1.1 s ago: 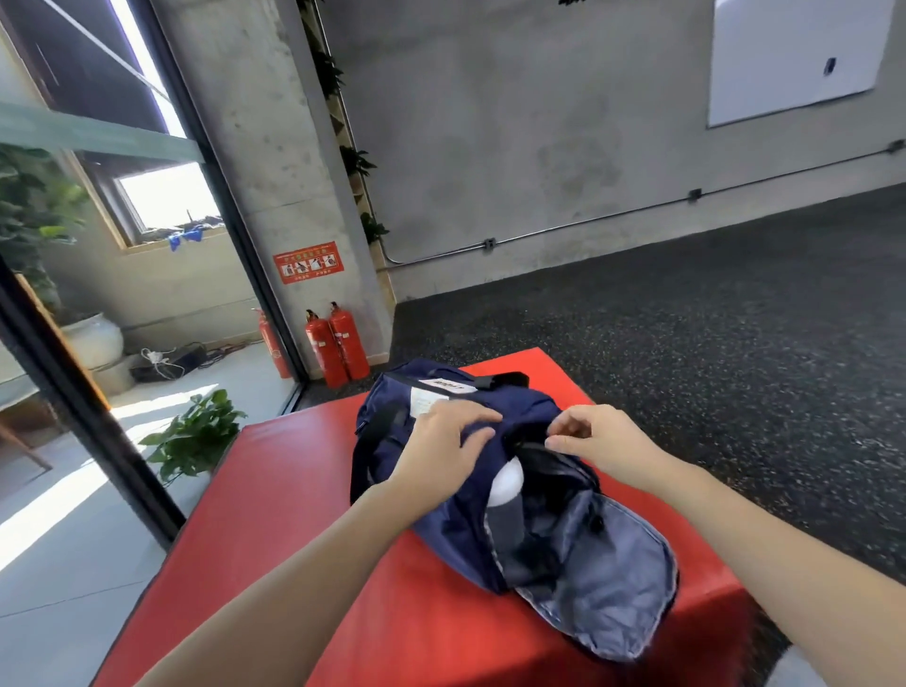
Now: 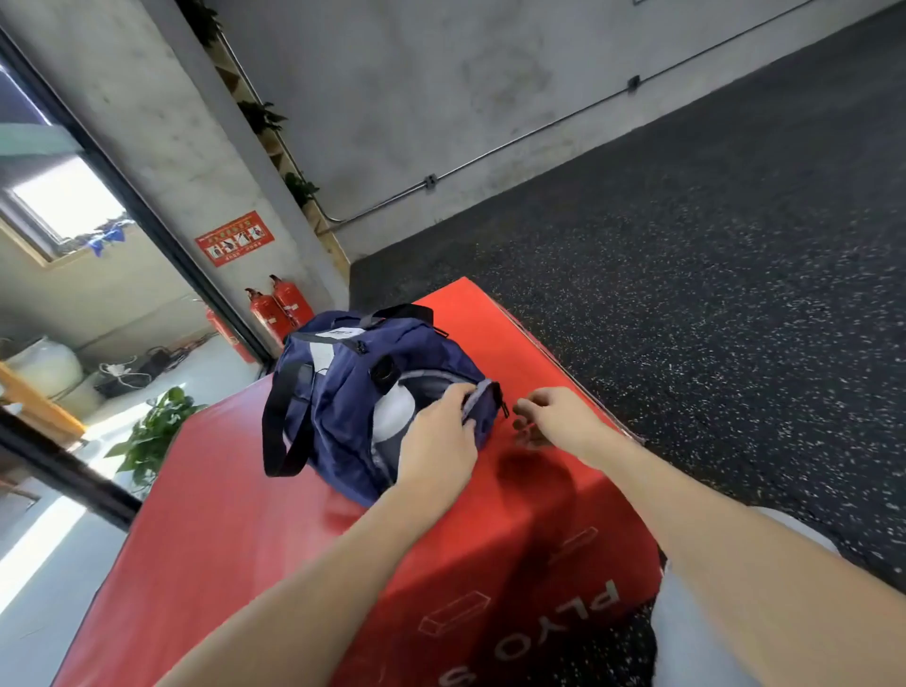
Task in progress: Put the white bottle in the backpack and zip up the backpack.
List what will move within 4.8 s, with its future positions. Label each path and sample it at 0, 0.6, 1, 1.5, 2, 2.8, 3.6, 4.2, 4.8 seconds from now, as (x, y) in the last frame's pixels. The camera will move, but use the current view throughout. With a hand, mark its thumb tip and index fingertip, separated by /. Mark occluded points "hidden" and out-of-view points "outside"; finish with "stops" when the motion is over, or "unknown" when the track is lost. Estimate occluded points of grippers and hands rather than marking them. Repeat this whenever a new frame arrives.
left hand: (468, 417)/(472, 387) (423, 371)/(430, 366) (418, 366)/(433, 356) (467, 365)/(478, 347) (480, 385)/(486, 379) (462, 370)/(467, 372) (403, 362)/(403, 365) (356, 419)/(362, 422) (416, 505)/(418, 502)
right hand: (516, 402)/(516, 416) (500, 406)/(508, 413) (472, 366)/(478, 381) (475, 368)/(484, 377) (480, 391)/(489, 388) (471, 396)/(477, 386) (412, 379)/(404, 374) (425, 369)/(420, 363) (395, 397)/(390, 397)

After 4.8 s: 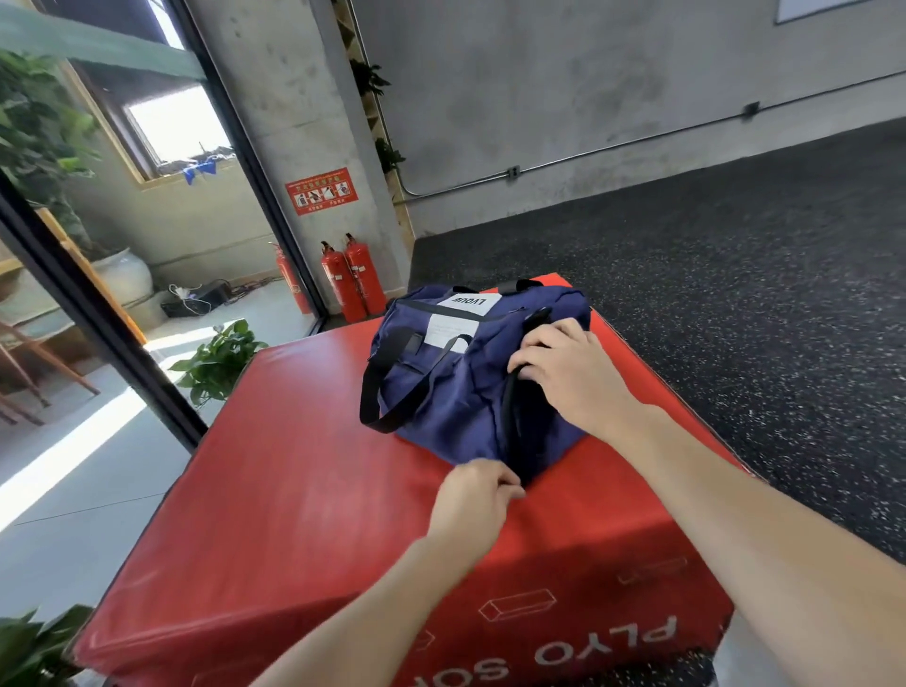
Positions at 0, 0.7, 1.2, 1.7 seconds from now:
navy blue duffel bag: (481, 380) (502, 363) (500, 360) (464, 370)
left hand: (517, 488)/(518, 486) (413, 337)/(406, 328) (408, 333)/(406, 323) (340, 355)/(341, 342)
right hand: (522, 374)/(514, 373) (588, 306)/(591, 340) (554, 311)/(565, 319) (559, 305)/(559, 298)

